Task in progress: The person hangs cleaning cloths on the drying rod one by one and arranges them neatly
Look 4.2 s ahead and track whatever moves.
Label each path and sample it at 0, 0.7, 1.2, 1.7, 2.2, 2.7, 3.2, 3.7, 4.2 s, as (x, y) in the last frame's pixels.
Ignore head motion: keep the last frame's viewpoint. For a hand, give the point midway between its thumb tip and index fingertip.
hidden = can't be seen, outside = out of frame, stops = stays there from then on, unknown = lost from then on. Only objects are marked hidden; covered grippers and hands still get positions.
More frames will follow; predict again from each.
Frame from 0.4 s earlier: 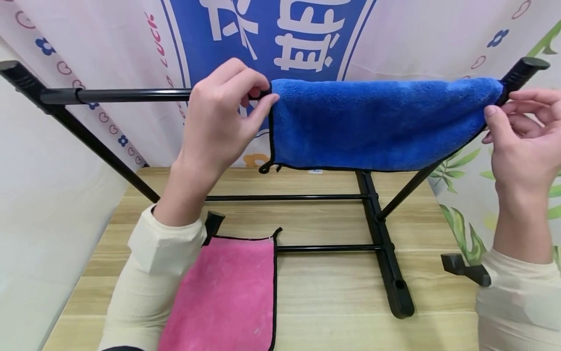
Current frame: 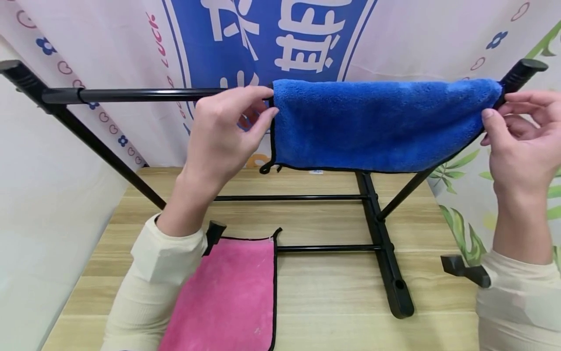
blue cleaning cloth: (380, 125) (383, 126) (384, 125) (385, 124) (392, 127) (388, 124) stops
left hand: (268, 102) (277, 107) (271, 100) (275, 101) (287, 103) (282, 104) (278, 108) (268, 113) (255, 136)
right hand: (489, 100) (495, 100) (496, 100) (490, 95) (496, 90) (487, 99) (488, 102) (495, 114) (482, 135)

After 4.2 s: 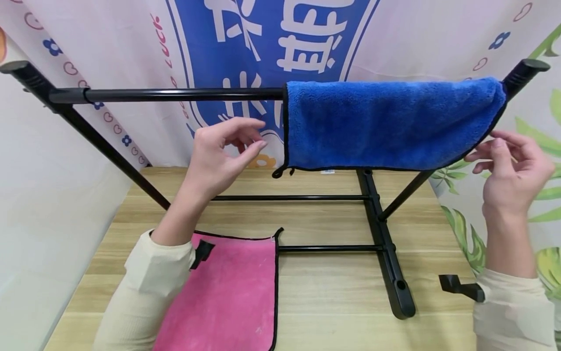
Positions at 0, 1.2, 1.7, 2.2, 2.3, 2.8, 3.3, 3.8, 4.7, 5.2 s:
pink cleaning cloth: (219, 294) (219, 294) (219, 294) (219, 294) (219, 294) (219, 294) (219, 294) (222, 283) (219, 288) (223, 285)
left hand: (258, 136) (239, 188) (241, 204) (238, 227) (239, 232) (236, 250) (225, 260) (223, 264) stops
right hand: (483, 135) (415, 183) (400, 192) stops

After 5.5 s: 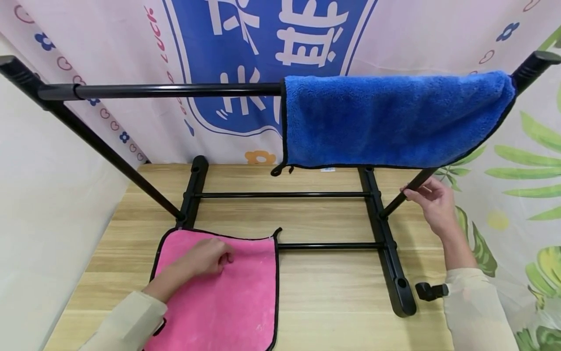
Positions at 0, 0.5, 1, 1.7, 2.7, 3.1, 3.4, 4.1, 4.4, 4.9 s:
pink cleaning cloth: (216, 292) (218, 286) (222, 275) (223, 260) (232, 245) (229, 239) (229, 233) (231, 227) (232, 223) (228, 219)
left hand: (218, 261) (217, 253) (217, 244) (214, 231) (205, 219) (204, 213) (201, 209) (203, 200) (200, 195) (195, 188)

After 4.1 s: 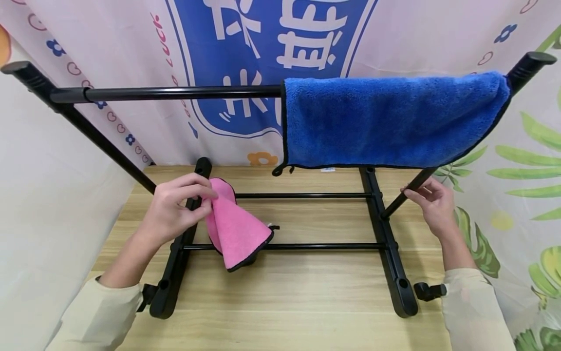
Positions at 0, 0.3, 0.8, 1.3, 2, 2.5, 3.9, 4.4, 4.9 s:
pink cleaning cloth: (233, 225) (234, 221) (230, 217) (227, 213) (224, 211) (215, 196) (204, 154) (205, 150) (204, 149)
left hand: (206, 199) (203, 194) (198, 187) (196, 183) (188, 172) (177, 148) (155, 90) (157, 85) (156, 82)
right hand: (400, 191) (399, 191) (399, 192) (399, 191) (399, 191) (399, 191) (401, 191) (403, 195) (368, 192)

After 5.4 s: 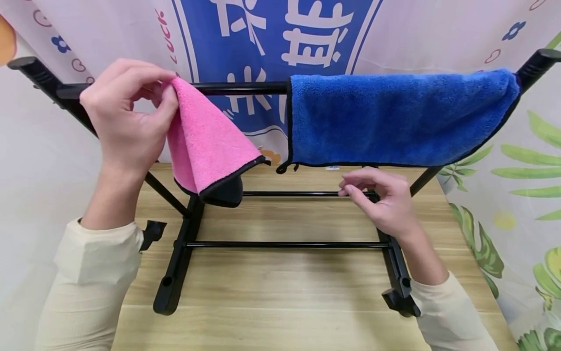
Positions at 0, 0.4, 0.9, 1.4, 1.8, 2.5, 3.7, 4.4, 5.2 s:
pink cleaning cloth: (209, 143) (207, 144) (209, 144) (212, 140) (213, 146) (225, 153) (244, 169) (247, 160) (258, 165)
left hand: (162, 75) (164, 77) (162, 77) (161, 77) (165, 88) (179, 104) (215, 128) (216, 122) (222, 141)
right hand: (335, 183) (302, 177) (271, 160) (257, 153) (255, 144) (240, 123) (242, 121) (246, 99) (251, 99)

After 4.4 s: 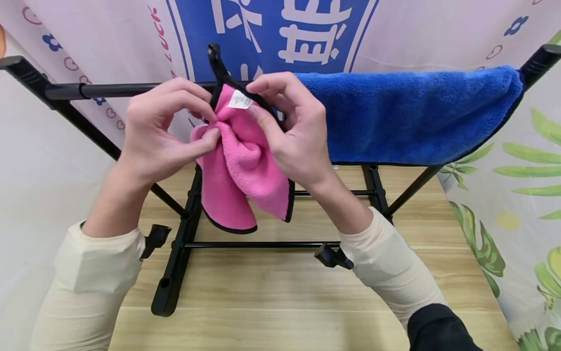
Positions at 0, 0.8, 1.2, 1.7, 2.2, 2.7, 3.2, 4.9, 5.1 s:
pink cleaning cloth: (243, 162) (254, 166) (251, 163) (246, 164) (236, 159) (236, 152) (237, 153) (176, 123) (181, 125)
left hand: (210, 123) (217, 142) (217, 137) (195, 120) (170, 119) (150, 117) (133, 116) unknown
right hand: (241, 99) (246, 98) (250, 95) (246, 101) (249, 103) (257, 104) (270, 101) (259, 86) (262, 81)

